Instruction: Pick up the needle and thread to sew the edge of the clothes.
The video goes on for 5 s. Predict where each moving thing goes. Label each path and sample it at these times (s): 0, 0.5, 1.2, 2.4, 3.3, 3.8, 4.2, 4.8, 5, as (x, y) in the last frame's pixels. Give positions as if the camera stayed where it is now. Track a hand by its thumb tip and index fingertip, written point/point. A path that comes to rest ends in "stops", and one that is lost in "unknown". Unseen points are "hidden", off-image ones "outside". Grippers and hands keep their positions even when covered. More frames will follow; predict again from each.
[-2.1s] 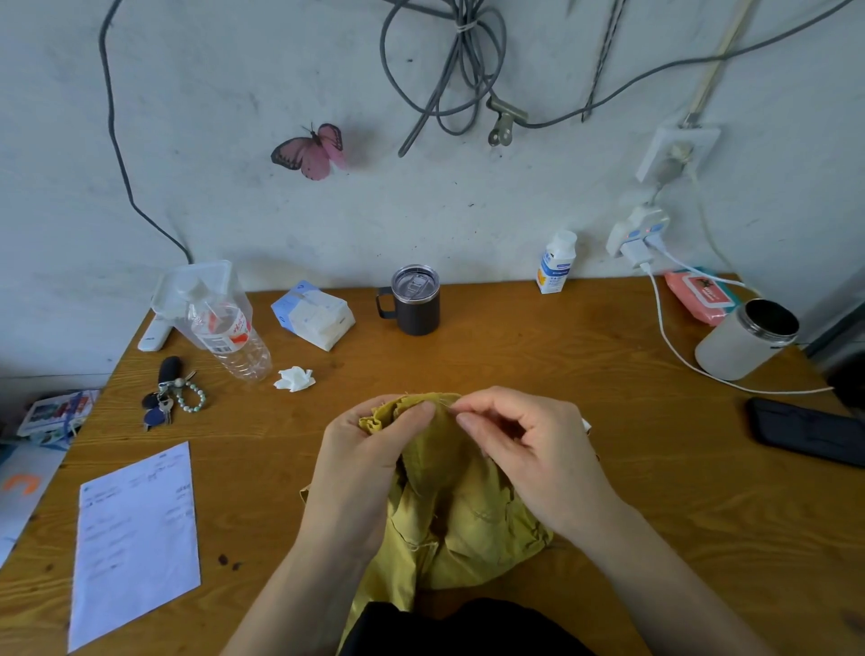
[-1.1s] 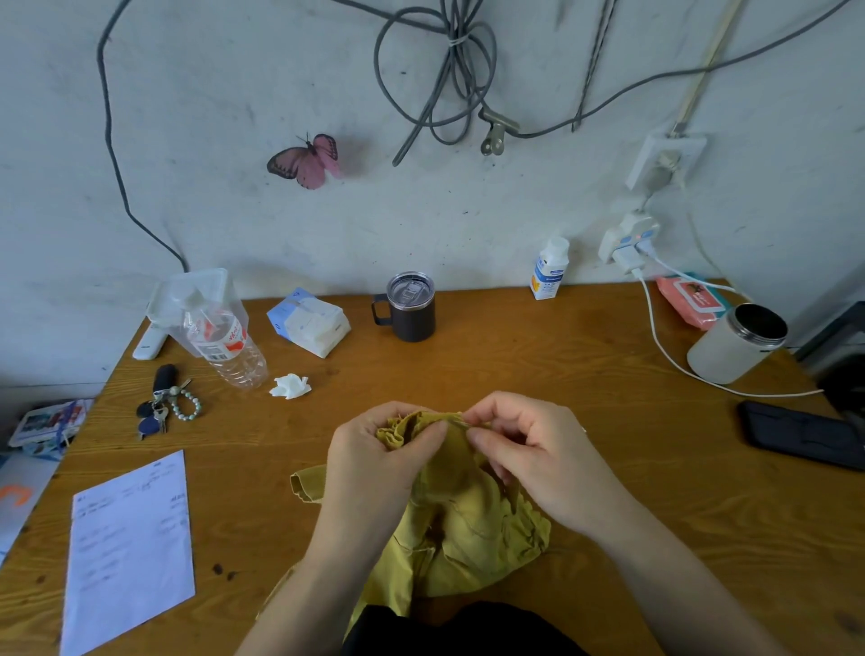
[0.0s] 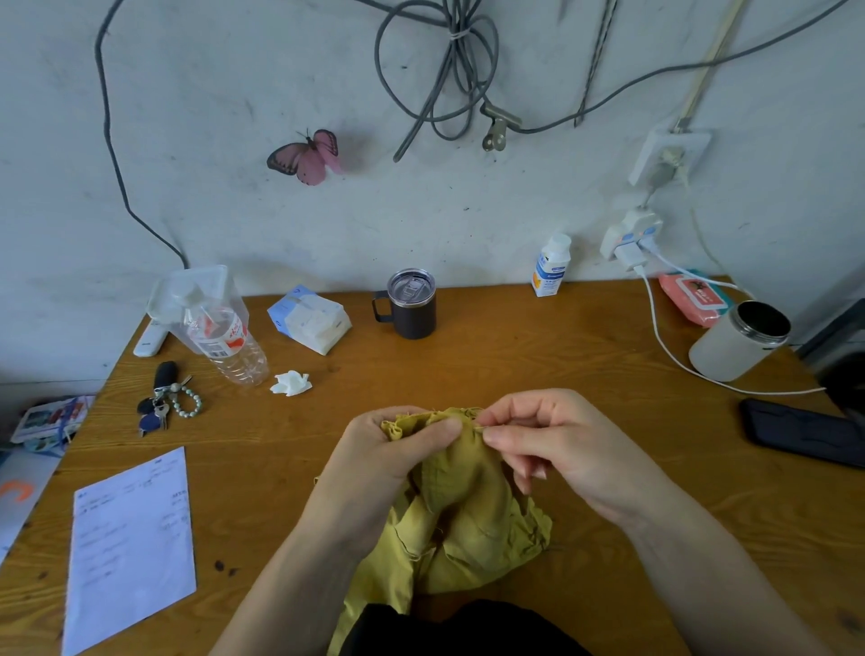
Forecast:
mustard yellow garment: (443, 514) (443, 515) (453, 519) (446, 522) (450, 525) (439, 517) (420, 506) (407, 500) (405, 498)
sewing needle with white thread: (477, 427) (481, 432) (479, 441) hidden hidden (561, 352) (669, 348) (716, 373) (735, 375)
left hand: (465, 425)/(470, 435) (465, 434)/(474, 439) (481, 449)/(493, 456) (473, 434)/(478, 457) (478, 433)/(468, 473) (445, 411)/(464, 431) (396, 395)/(415, 408) (364, 383)/(380, 392) (354, 379)/(369, 391)
right hand: (477, 434)/(470, 445) (483, 445)/(473, 447) (479, 444)/(478, 438) (468, 410)/(464, 421) (476, 401)/(463, 406) (561, 362)/(548, 372) (669, 351)/(665, 354) (722, 374)/(718, 372) (738, 376)/(734, 372)

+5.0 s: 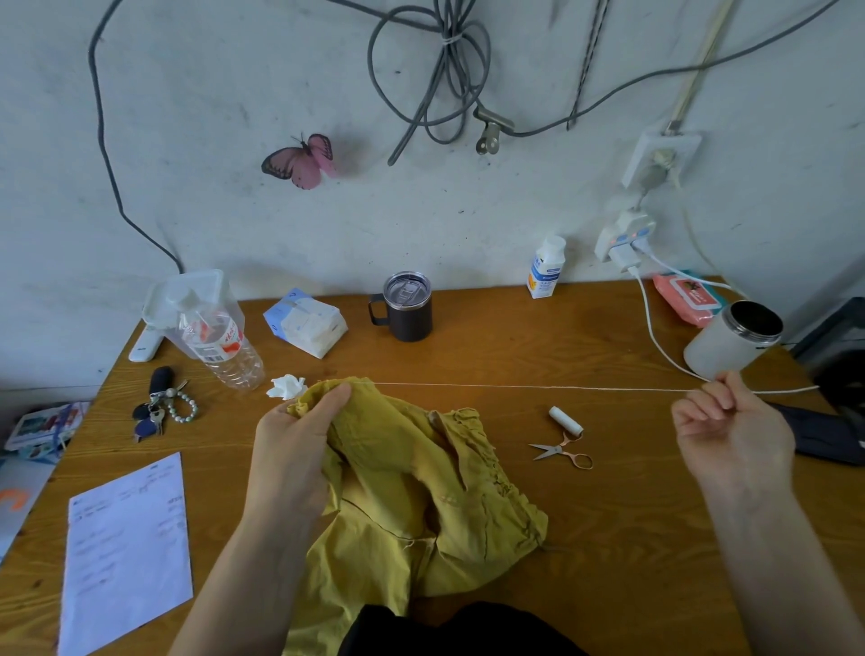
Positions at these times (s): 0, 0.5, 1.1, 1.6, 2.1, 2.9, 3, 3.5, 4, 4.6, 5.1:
mustard yellow garment: (401, 500) (403, 501) (427, 507) (430, 510) (426, 515) (450, 523) (449, 522) (439, 516) stops
sewing needle with white thread: (727, 375) (730, 377) (503, 378) (445, 412) (458, 425) (466, 417) (464, 418) (473, 428) (478, 434) (462, 430) (462, 413)
left hand: (349, 383)/(365, 394) (354, 386)/(369, 391) (419, 404)/(438, 403) (430, 408)/(447, 410) (445, 419)/(454, 428) (462, 422)/(475, 425) (457, 422)/(471, 423) (460, 426)/(466, 435) (465, 438)/(480, 442) (472, 438)/(488, 447) (454, 425)/(471, 434)
right hand: (730, 375)/(725, 371) (732, 378)/(729, 376) (508, 387)/(494, 402) (451, 411)/(444, 415) (459, 423)/(438, 381) (459, 414)/(460, 422) (459, 415)/(456, 420) (475, 428)/(467, 440) (477, 445)/(471, 448) (462, 433)/(462, 425) (464, 415)/(464, 415)

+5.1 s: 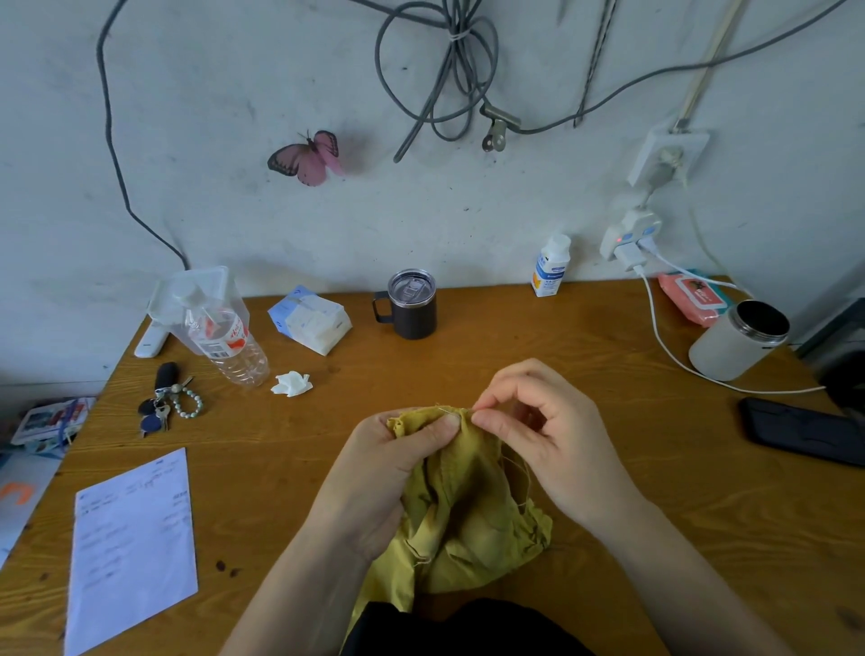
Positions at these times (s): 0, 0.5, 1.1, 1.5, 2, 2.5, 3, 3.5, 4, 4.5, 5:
mustard yellow garment: (446, 514) (445, 514) (447, 519) (441, 512) (414, 498) (409, 499) (405, 498) (416, 500) (438, 506) (440, 507) (446, 514)
sewing needle with white thread: (469, 410) (467, 412) (497, 372) (518, 344) (654, 358) (690, 372) (718, 377) (665, 366) (461, 399) (453, 409) (459, 412)
left hand: (461, 422)/(478, 431) (464, 423)/(478, 431) (470, 419)/(473, 453) (431, 403)/(451, 420) (373, 382)/(390, 389) (353, 378)/(368, 388) (344, 377)/(364, 386) (378, 383)/(398, 390) (424, 400)/(443, 402) (434, 401)/(449, 402) (446, 413)/(454, 403)
right hand: (471, 411)/(471, 411) (469, 412)/(468, 413) (464, 402)/(459, 413) (510, 357)/(497, 377) (656, 361)/(654, 365) (694, 375)/(690, 374) (724, 379)/(721, 378) (667, 372)/(662, 372) (473, 400)/(460, 408) (461, 405)/(452, 406) (463, 413)/(459, 421)

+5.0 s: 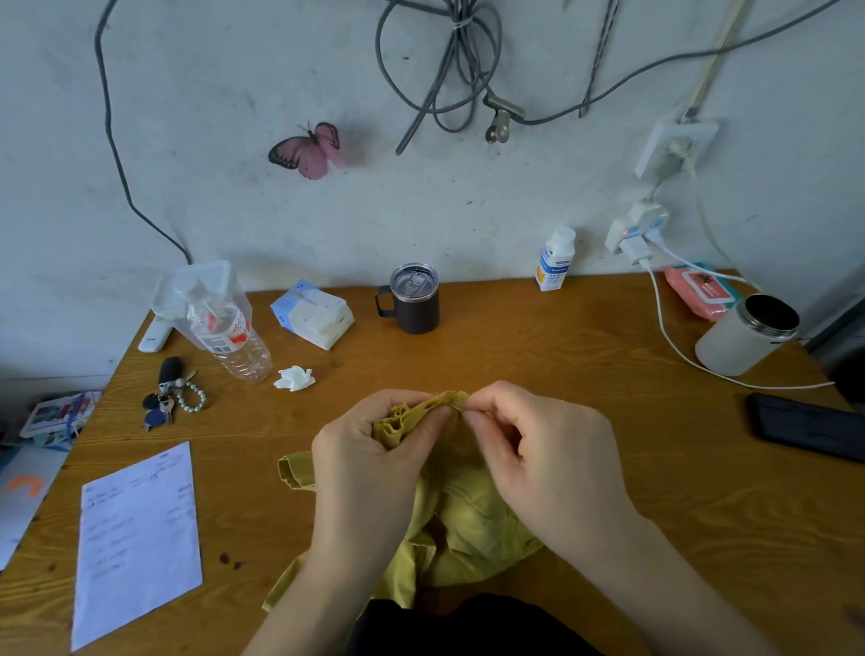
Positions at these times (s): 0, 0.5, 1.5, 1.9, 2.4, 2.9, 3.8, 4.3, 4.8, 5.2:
sewing needle with white thread: (459, 408) (456, 414) (479, 424) (473, 416) (472, 418) (455, 413) hidden hidden hidden (536, 346)
left hand: (447, 409)/(455, 399) (450, 421)/(460, 415) (463, 422)/(469, 428) (464, 419)/(479, 425) (464, 422)/(484, 427) (465, 416)/(485, 426) (474, 422)/(487, 452) (469, 432)/(488, 456) (466, 436)/(488, 453) (427, 404)/(447, 415)
right hand: (463, 410)/(460, 417) (453, 417)/(453, 422) (485, 420)/(470, 441) (478, 419)/(466, 436) (473, 420)/(467, 432) (459, 408)/(457, 403) (474, 403)/(465, 418) (478, 409)/(463, 421) (468, 401)/(457, 407) (531, 361)/(524, 376)

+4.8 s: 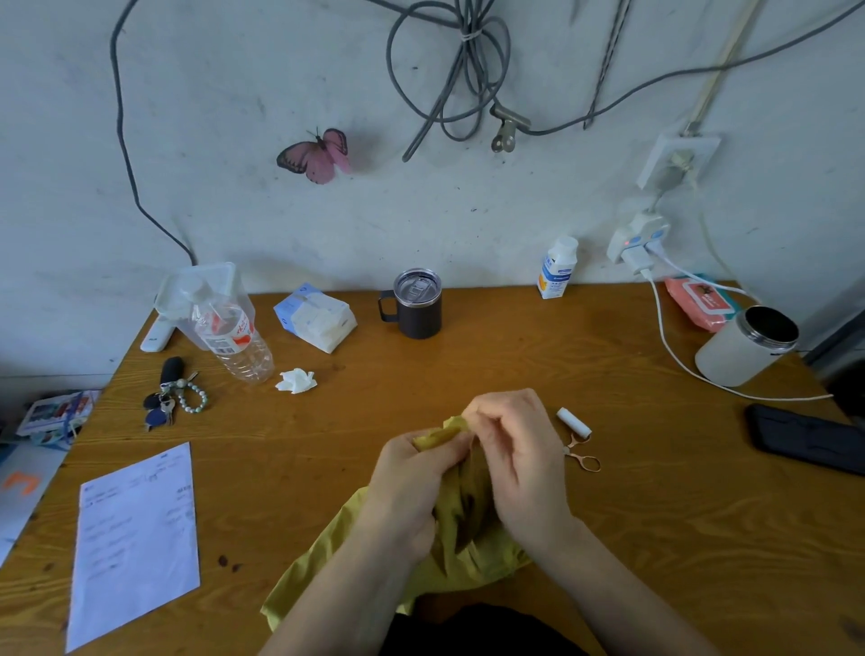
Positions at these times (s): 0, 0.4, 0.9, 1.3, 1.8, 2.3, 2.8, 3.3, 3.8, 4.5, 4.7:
mustard yellow garment: (454, 527) (442, 516) (423, 507) (417, 503) (412, 501) (416, 500) (428, 509) (428, 513) (430, 514) (439, 515) (449, 523)
sewing needle with white thread: hidden (543, 353) (648, 354) (688, 375) (709, 388) (704, 390) (532, 374) (453, 415) (454, 415) (464, 416) (462, 418)
left hand: (470, 442)/(492, 459) (433, 409)/(452, 420) (389, 394)/(408, 396) (373, 390)/(389, 394) (358, 385)/(372, 389) (368, 387)/(383, 389) (415, 401)/(431, 396) (433, 412)/(447, 414) (439, 415)/(453, 417) (442, 414)/(453, 419) (459, 423)/(466, 434)
right hand: (474, 407)/(462, 412) (537, 368)/(530, 382) (637, 362)/(635, 369) (687, 379)/(686, 383) (711, 391)/(708, 390) (704, 392)/(699, 393) (530, 385)/(523, 399) (462, 412)/(452, 417) (455, 414)/(450, 418) (461, 416)/(454, 419) (458, 421)/(458, 427)

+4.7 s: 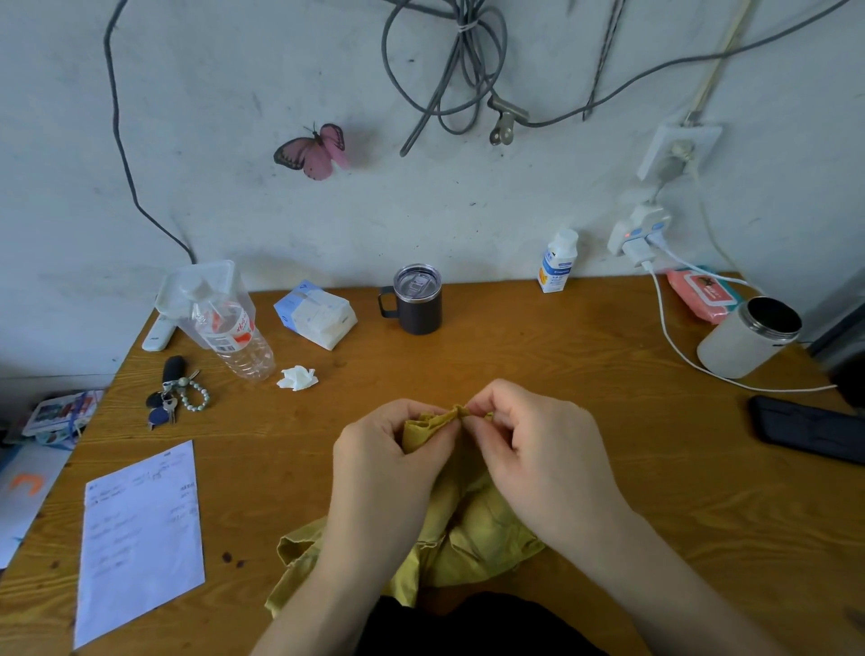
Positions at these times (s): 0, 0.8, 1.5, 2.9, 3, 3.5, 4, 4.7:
mustard yellow garment: (449, 517) (447, 509) (454, 509) (455, 515) (454, 519) (434, 501) (421, 496) (407, 492)
sewing needle with white thread: (461, 413) (483, 427) (481, 418) hidden hidden (611, 325) (667, 345) (738, 356)
left hand: (458, 417)/(465, 428) (471, 431)/(479, 437) (476, 438)/(489, 438) (474, 424)/(480, 453) (476, 430)/(472, 467) (414, 395)/(431, 403) (383, 380)/(403, 384) (351, 371)/(363, 373)
right hand: (457, 415)/(457, 421) (480, 431)/(471, 444) (486, 413)/(472, 415) (478, 408)/(463, 414) (475, 404)/(458, 407) (606, 337)/(599, 342) (668, 350)/(665, 353) (740, 363)/(741, 359)

